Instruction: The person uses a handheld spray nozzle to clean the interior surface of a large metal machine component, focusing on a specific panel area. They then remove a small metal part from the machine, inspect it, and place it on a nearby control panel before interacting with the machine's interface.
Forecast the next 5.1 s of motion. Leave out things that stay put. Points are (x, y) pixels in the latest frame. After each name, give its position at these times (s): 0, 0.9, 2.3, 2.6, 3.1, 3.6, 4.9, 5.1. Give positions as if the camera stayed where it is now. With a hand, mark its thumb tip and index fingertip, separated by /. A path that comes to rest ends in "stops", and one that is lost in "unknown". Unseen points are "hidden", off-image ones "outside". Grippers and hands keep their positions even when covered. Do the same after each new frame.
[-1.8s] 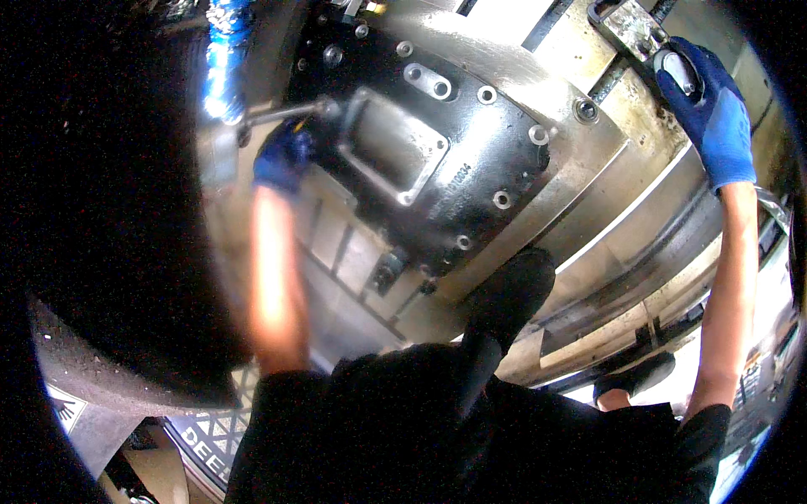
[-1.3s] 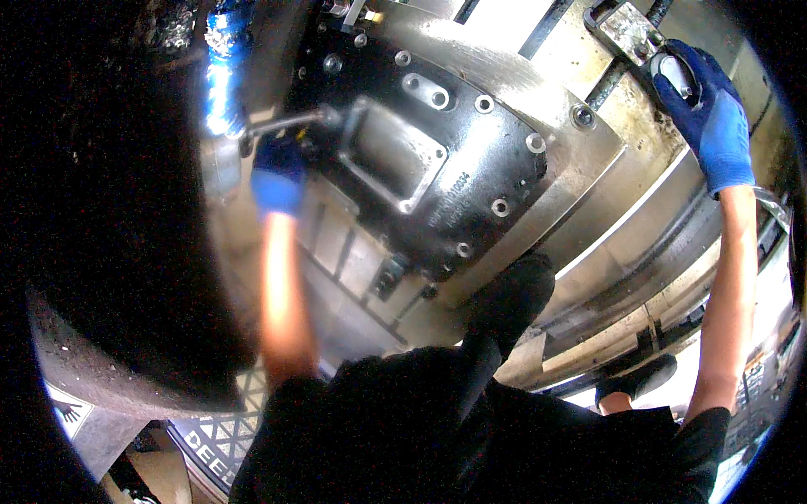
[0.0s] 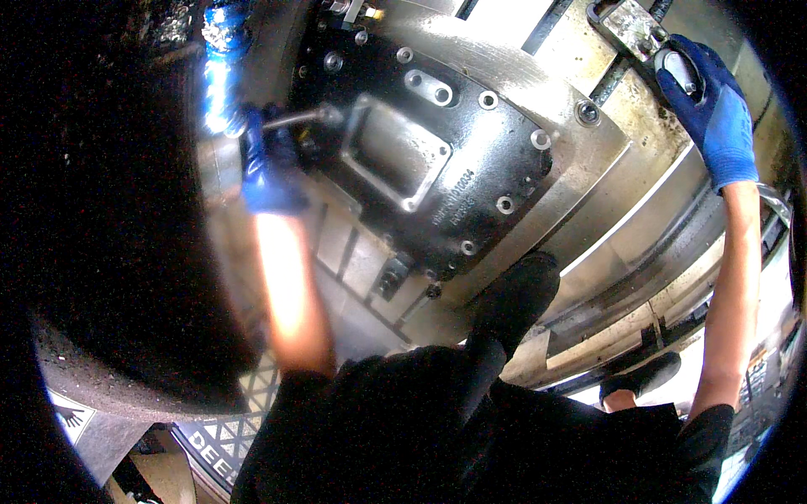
left hand: (258, 117)/(256, 105) (284, 142)/(283, 129) (300, 141)/(293, 128) (303, 135)/(295, 125) (301, 136)/(290, 123) (275, 123)/(286, 114) (294, 140)/(293, 130) (297, 142)/(295, 131)

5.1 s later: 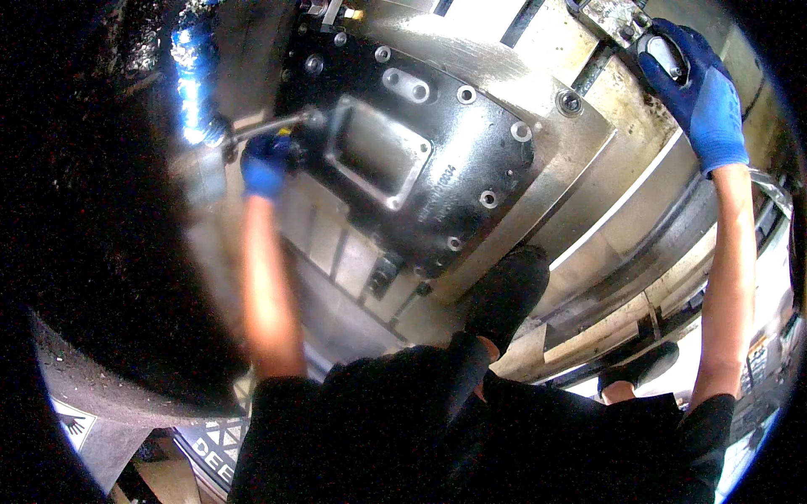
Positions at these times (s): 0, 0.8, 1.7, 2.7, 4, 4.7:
left hand: (286, 144)/(283, 133) (278, 150)/(269, 135) (236, 126)/(231, 114) (285, 146)/(278, 131) (294, 145)/(285, 131) (284, 141)/(284, 131)

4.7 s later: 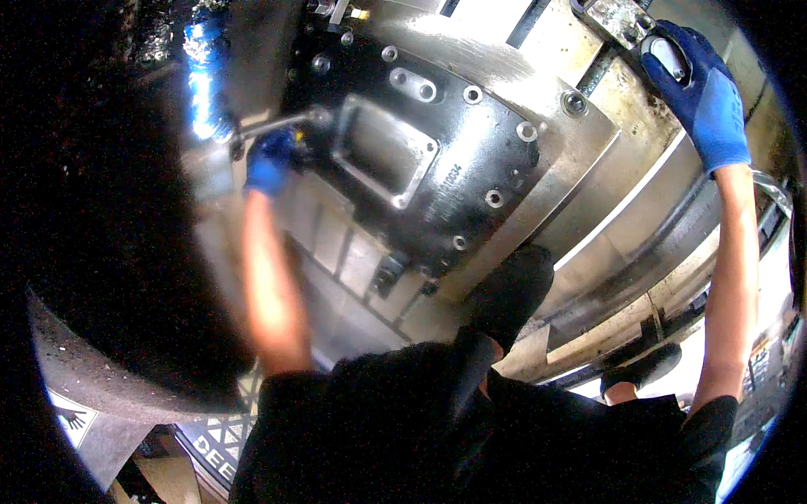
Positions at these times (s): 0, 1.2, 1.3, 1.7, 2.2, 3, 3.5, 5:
small yellow-handled key tool: (299, 135) (299, 137) (299, 137) (299, 137) (302, 143) (306, 164) (341, 194) (341, 194)
left hand: (291, 139)/(291, 128) (240, 131)/(247, 114) (240, 128)/(246, 114) (263, 124)/(254, 115) (295, 137)/(293, 130) (302, 171)/(299, 161) (271, 154)/(264, 134) (247, 124)/(245, 105)

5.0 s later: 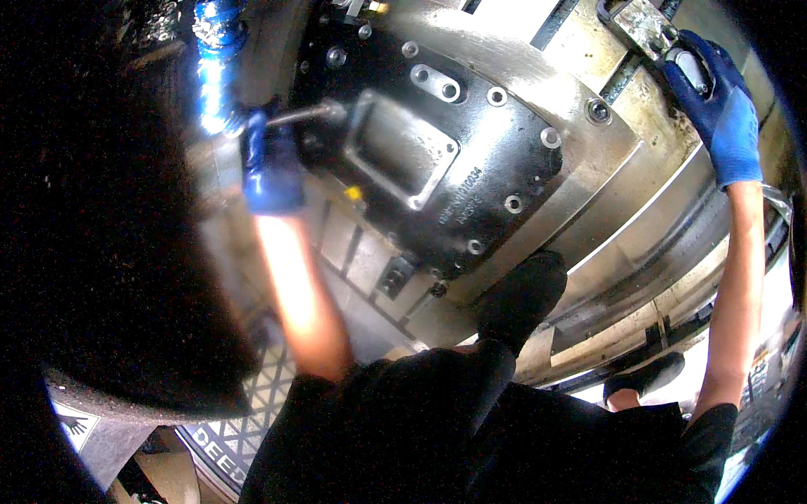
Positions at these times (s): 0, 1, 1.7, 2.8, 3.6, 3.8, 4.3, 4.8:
left hand: (255, 119)/(253, 99) (251, 123)/(254, 105) (269, 110)/(262, 99) (253, 121)/(251, 107) (254, 126)/(245, 106) (249, 126)/(247, 108) (243, 134)/(241, 111) (254, 133)/(256, 110)
right hand: (680, 67)/(686, 37) (681, 67)/(684, 33) (685, 74)/(690, 36) (697, 86)/(688, 40) (692, 80)/(691, 42) (689, 78)/(685, 38) (689, 79)/(688, 35) (700, 85)/(689, 40)

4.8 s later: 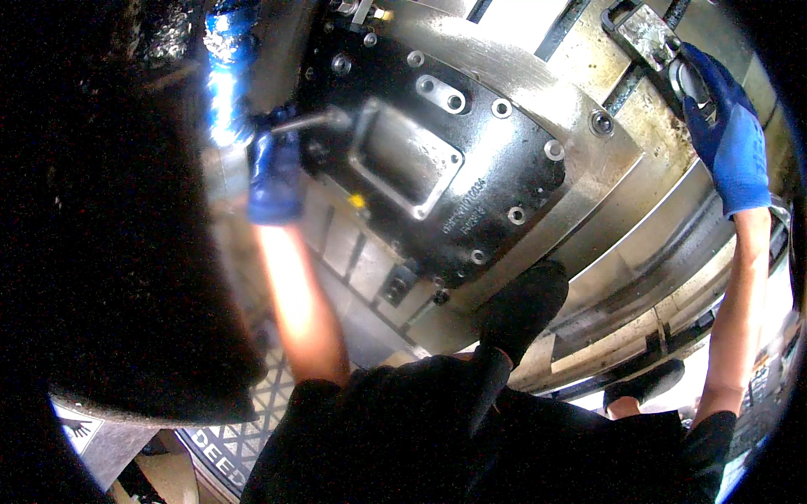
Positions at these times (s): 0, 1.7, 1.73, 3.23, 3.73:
left hand: (255, 140)/(258, 117) (247, 129)/(248, 115) (241, 136)/(242, 121) (262, 136)/(258, 111) (258, 140)/(253, 116)
right hand: (701, 93)/(691, 49) (688, 88)/(686, 42) (686, 85)/(683, 39) (701, 97)/(693, 52) (699, 91)/(700, 44)

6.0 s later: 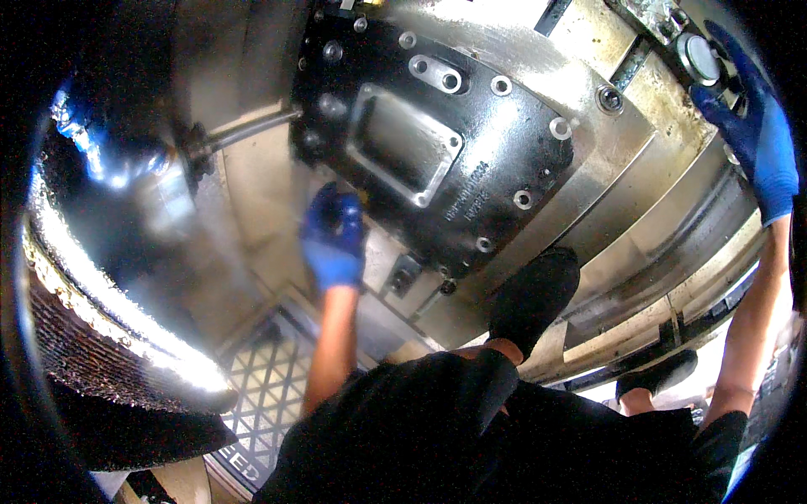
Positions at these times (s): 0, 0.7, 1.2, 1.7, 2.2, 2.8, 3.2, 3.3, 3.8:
small yellow-handled key tool: (361, 195) (361, 199) (311, 176) (301, 141) (304, 137) (300, 132) (305, 132) stops
left hand: (350, 205)/(334, 189) (362, 208)/(352, 197) (324, 189)/(317, 173) (302, 152)/(314, 139) (301, 153)/(311, 135) (300, 150)/(309, 121) (309, 138)/(316, 121) (306, 138)/(314, 120) (303, 144)/(314, 116)
right hand: (710, 78)/(709, 24) (708, 83)/(711, 29) (715, 67)/(717, 35) (692, 74)/(689, 41) (695, 73)/(692, 41) (699, 72)/(694, 39) (699, 72)/(693, 39) stops

